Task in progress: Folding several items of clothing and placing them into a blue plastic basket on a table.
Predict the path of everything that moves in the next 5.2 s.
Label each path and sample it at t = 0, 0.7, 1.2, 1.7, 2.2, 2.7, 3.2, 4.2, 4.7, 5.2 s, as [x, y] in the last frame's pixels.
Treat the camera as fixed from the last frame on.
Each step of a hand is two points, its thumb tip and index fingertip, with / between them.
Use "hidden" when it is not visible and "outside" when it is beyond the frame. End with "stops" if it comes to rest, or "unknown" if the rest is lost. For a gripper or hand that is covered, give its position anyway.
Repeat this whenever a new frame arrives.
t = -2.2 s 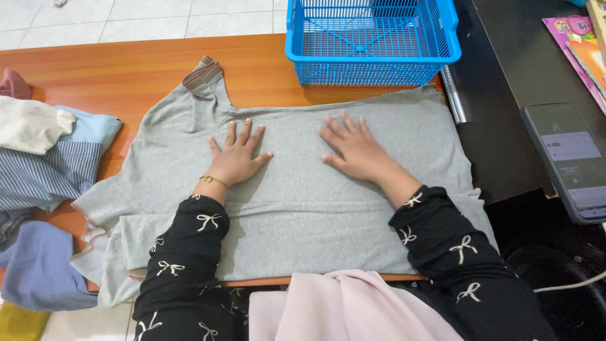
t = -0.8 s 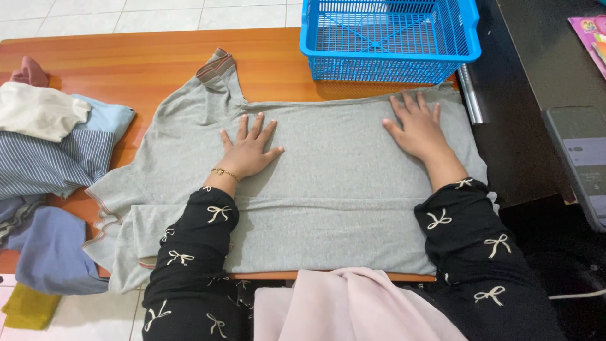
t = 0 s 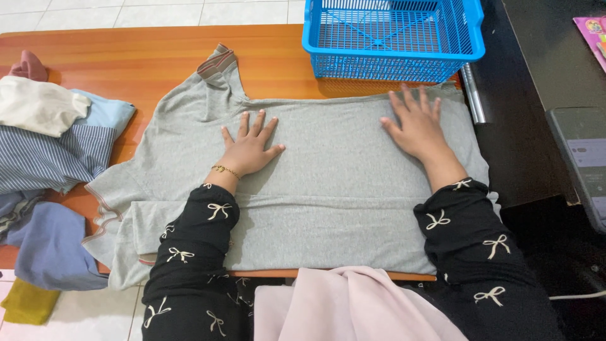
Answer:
right hand: [380, 118]/[390, 91] [386, 116]/[398, 91] [383, 117]/[390, 94] [366, 131]/[365, 107] [365, 126]/[368, 95] [387, 113]/[401, 93] [385, 112]/[399, 92] [369, 123]/[374, 90] [390, 110]/[402, 90] [372, 119]/[376, 97]

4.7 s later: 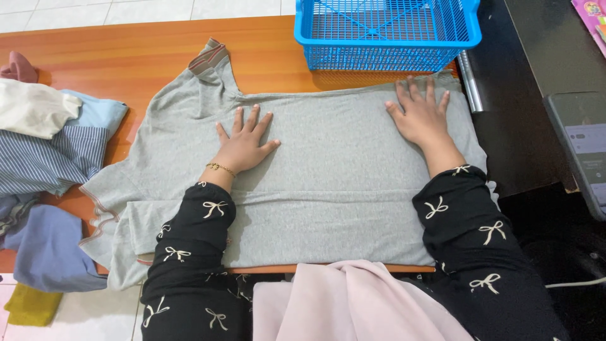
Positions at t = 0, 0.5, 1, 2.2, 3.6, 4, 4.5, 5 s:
right hand: [386, 103]/[398, 82] [368, 113]/[372, 90] [354, 131]/[354, 104] [384, 107]/[396, 82] [373, 109]/[383, 78] [383, 104]/[390, 83] [364, 116]/[364, 93] [382, 94]/[394, 66]

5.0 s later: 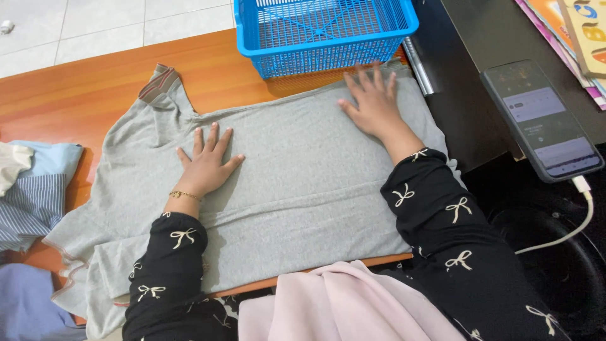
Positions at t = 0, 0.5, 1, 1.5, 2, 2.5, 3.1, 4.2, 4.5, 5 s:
right hand: [338, 100]/[345, 72] [328, 110]/[329, 87] [321, 115]/[319, 84] [340, 101]/[344, 77] [322, 119]/[319, 96] [331, 108]/[336, 80] [334, 110]/[340, 82] [342, 108]/[352, 85] [322, 123]/[323, 92] [335, 113]/[340, 88]

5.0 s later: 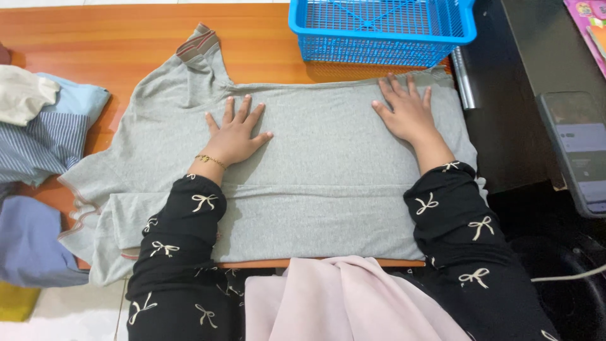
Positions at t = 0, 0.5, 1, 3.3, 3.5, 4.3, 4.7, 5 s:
gray polo shirt: [284, 169] [284, 169] [287, 178] [270, 193] stops
left hand: [271, 137]/[262, 105] [198, 80]/[184, 65] [164, 77]/[147, 70] unknown
right hand: [373, 104]/[381, 78] [409, 96]/[399, 80] [445, 98]/[443, 93] [418, 156]/[423, 138] stops

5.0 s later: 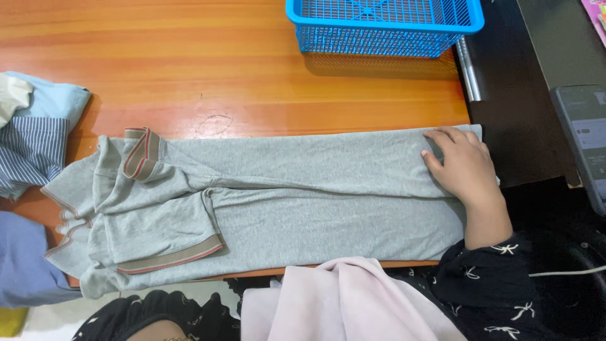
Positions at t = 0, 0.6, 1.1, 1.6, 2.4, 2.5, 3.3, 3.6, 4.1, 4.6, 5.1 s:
gray polo shirt: [276, 199] [276, 199] [276, 199] [285, 191] [291, 186] [291, 185] [282, 199] [290, 192] [287, 195] [282, 202] [299, 184]
left hand: [233, 286]/[246, 267] outside [192, 310]/[253, 271] [174, 164]/[154, 132] [142, 158]/[124, 158] [154, 162]/[129, 163] [180, 272]/[169, 241] [114, 209]/[84, 213] [98, 235]/[72, 214] [138, 191]/[135, 177] [103, 119]/[96, 122]
right hand: [425, 153]/[431, 134] [424, 154]/[430, 135] [428, 150]/[435, 132] [404, 138]/[424, 107] [416, 123]/[432, 99] [416, 123]/[432, 99] [419, 125]/[435, 100] stops

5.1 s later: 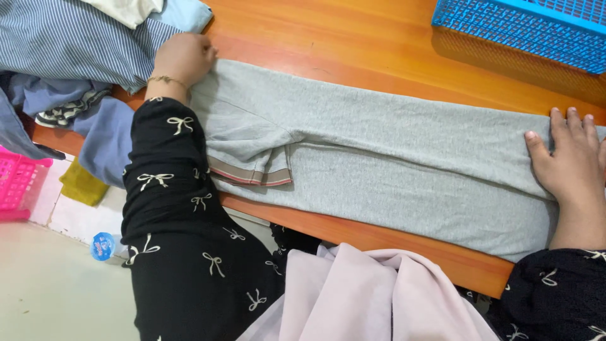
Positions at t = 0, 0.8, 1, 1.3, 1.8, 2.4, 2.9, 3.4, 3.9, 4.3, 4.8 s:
left hand: [213, 49]/[206, 51] [323, 81]/[326, 56] [374, 135]/[384, 94] [364, 142]/[374, 99] [455, 122]/[468, 87] [466, 147]/[466, 93] [465, 149]/[466, 95] [388, 120]/[388, 83] [383, 117]/[380, 81] [381, 118]/[378, 82] [395, 126]/[393, 93]
right hand: [528, 134]/[558, 110] [519, 135]/[550, 107] [473, 150]/[494, 113] [506, 138]/[538, 109] [460, 124]/[483, 82] [499, 124]/[541, 91] [493, 119]/[528, 87] [503, 126]/[538, 100] [449, 111]/[470, 74] [393, 127]/[408, 90] [463, 134]/[487, 98]

